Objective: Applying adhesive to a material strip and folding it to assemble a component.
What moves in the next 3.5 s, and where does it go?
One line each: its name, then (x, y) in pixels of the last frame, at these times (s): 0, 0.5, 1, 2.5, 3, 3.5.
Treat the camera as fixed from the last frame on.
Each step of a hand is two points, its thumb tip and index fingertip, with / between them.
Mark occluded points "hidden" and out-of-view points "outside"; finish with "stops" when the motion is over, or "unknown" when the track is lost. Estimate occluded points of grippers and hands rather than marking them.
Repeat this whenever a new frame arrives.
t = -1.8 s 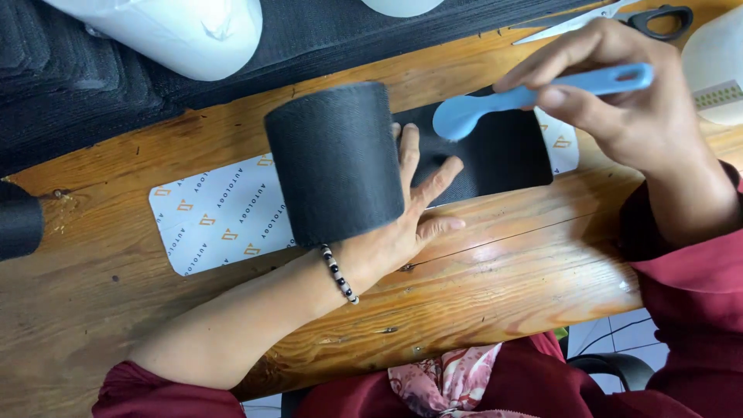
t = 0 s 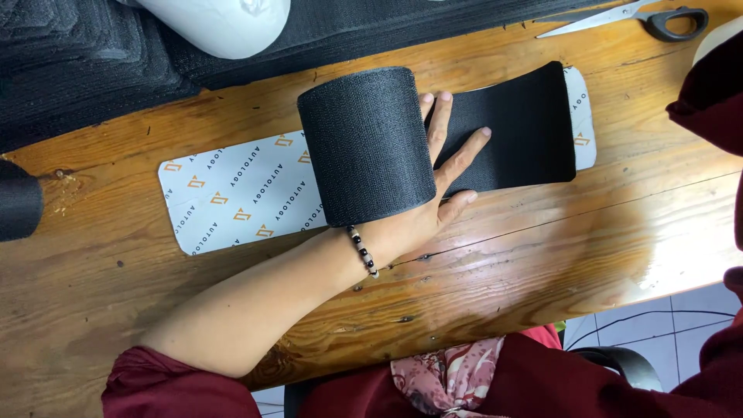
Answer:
black fabric strip: (392, 149) (390, 149) (381, 147) (367, 149) stops
blue plastic brush: hidden hidden (621, 71) (562, 73) (578, 53) hidden
left hand: (471, 197)/(486, 131) (470, 199)/(489, 132) (462, 191)/(493, 139) (462, 176)/(489, 128) stops

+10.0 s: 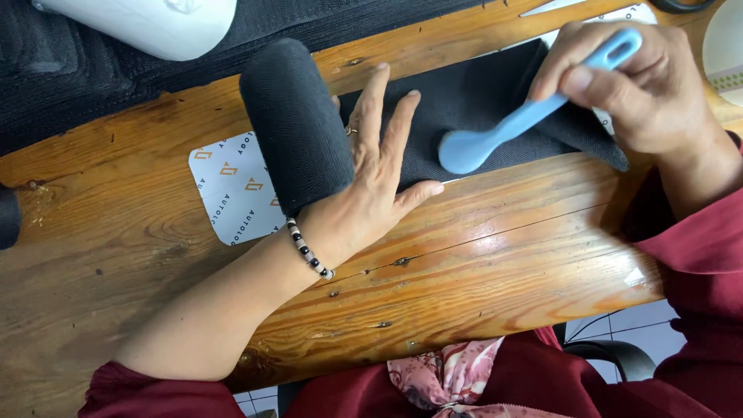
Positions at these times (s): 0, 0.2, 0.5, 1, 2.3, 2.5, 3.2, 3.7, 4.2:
black fabric strip: (427, 125) (431, 131) (414, 126) (400, 125) (388, 142) (383, 144) (386, 141) (378, 140) (395, 124)
blue plastic brush: (534, 110) (545, 37) (526, 111) (516, 100) (513, 64) (487, 111) (481, 79) (440, 100) (392, 154)
white printed cardboard insert: (250, 186) (252, 182) (244, 186) (406, 175) (413, 188) (425, 183) (445, 174) (451, 168) (450, 168)
left hand: (444, 182)/(417, 97) (426, 181)/(420, 98) (436, 189)/(394, 87) (395, 166)/(387, 69) (340, 201)/(324, 124) (346, 201)/(338, 134) (345, 201)/(333, 130) (356, 201)/(301, 103) (364, 207)/(282, 95)
right hand: (565, 72)/(542, 90) (594, 14)/(569, 28) (557, 74)/(534, 87) (542, 72)/(522, 81) (552, 33)/(536, 42) (509, 87)/(497, 95) (501, 68)/(496, 63) (462, 99)/(459, 87) (413, 179)/(404, 169)

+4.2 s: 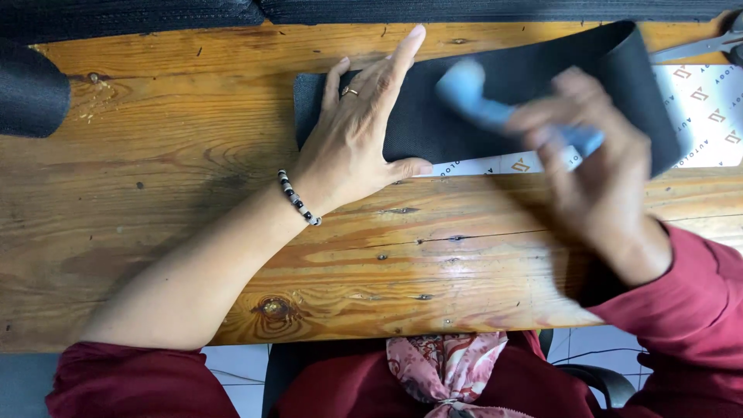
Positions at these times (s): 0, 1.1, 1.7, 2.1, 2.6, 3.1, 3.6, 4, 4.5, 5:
black fabric strip: (499, 99) (497, 106) (478, 124) (443, 61) (468, 112) (443, 113) (419, 79) (425, 105) (422, 104) (311, 134)
blue plastic brush: (511, 116) (532, 58) (466, 102) (382, 116) (512, 66) (495, 98) (665, 58) (670, 69) (658, 75) (711, 35)
white printed cardboard insert: (511, 163) (507, 164) (507, 164) (471, 165) (484, 161) (447, 163) (440, 153) (431, 172) (411, 171) (404, 198)
left hand: (428, 179)/(410, 42) (415, 134)/(393, 33) (302, 86)/(291, 90) (289, 83)/(290, 84) (276, 91)/(267, 68) (238, 87)/(264, 45) (194, 75)/(225, 60) (198, 88)/(251, 85) (301, 116)/(363, 90) (313, 181)/(339, 130)
right hand: (530, 142)/(514, 134) (588, 61)/(570, 56) (516, 90)/(501, 88) (414, 104)/(402, 103) (553, 57)/(534, 58) (540, 94)/(513, 89) (728, 51)/(719, 49) (738, 50)/(730, 53) (725, 54)/(713, 55) outside

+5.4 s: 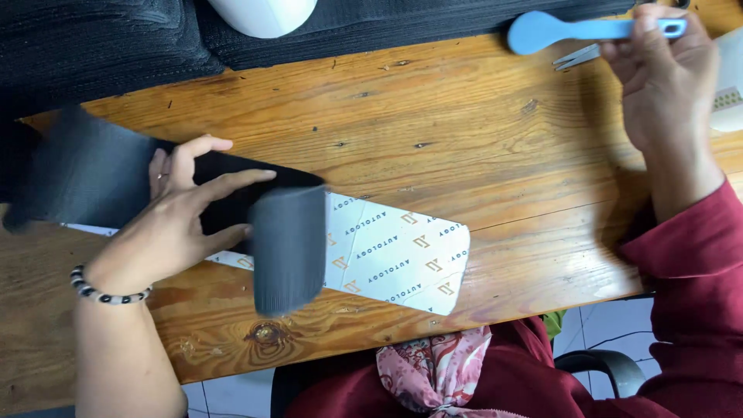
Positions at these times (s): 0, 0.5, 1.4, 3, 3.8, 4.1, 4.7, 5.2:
black fabric strip: (215, 192) (182, 218) (172, 209) (172, 204) (203, 160) (327, 122) (361, 107) (391, 90)
blue plastic brush: (590, 30) (579, 43) (542, 37) (633, 105) (620, 49) (613, 20) stops
white printed cardboard insert: (331, 242) (282, 229) (280, 234) (279, 228) (333, 203) (383, 176) (375, 158) (375, 158)
left hand: (251, 234)/(266, 180) (206, 213)/(223, 161) (195, 207)/(216, 157) (177, 152)/(168, 146) (313, 210)/(299, 136) (379, 172)/(367, 113) (379, 157)/(383, 109) (244, 110)/(276, 90)
right hand: (646, 14)/(652, 18) (636, 25)/(640, 29) (573, 11)/(578, 19) (655, 121)/(635, 112) unknown

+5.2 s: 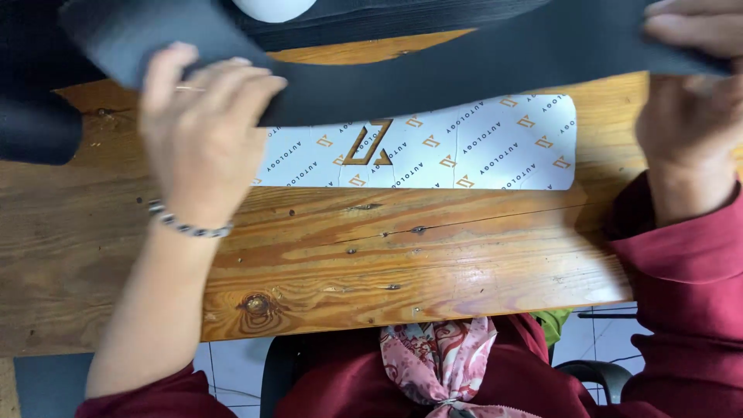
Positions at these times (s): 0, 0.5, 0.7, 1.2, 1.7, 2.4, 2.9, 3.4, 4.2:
black fabric strip: (389, 87) (404, 74) (401, 87) (412, 93) (402, 99) (394, 83) (396, 102) (397, 70) (397, 69)
left hand: (250, 99)/(281, 81) (143, 100)/(80, 78) (166, 91)/(125, 70) (185, 105)/(161, 75) (184, 96)/(162, 86) (172, 92)/(132, 73) (166, 104)/(150, 101) (189, 125)/(153, 56) (173, 76)/(143, 73)
right hand: (663, 46)/(651, 36) (715, 46)/(693, 46) (664, 54)/(687, 56) (648, 79)/(634, 51) (629, 78)/(626, 68) (640, 75)/(633, 64) (636, 73)/(640, 67) (634, 65)/(638, 54) (627, 86)/(621, 23)

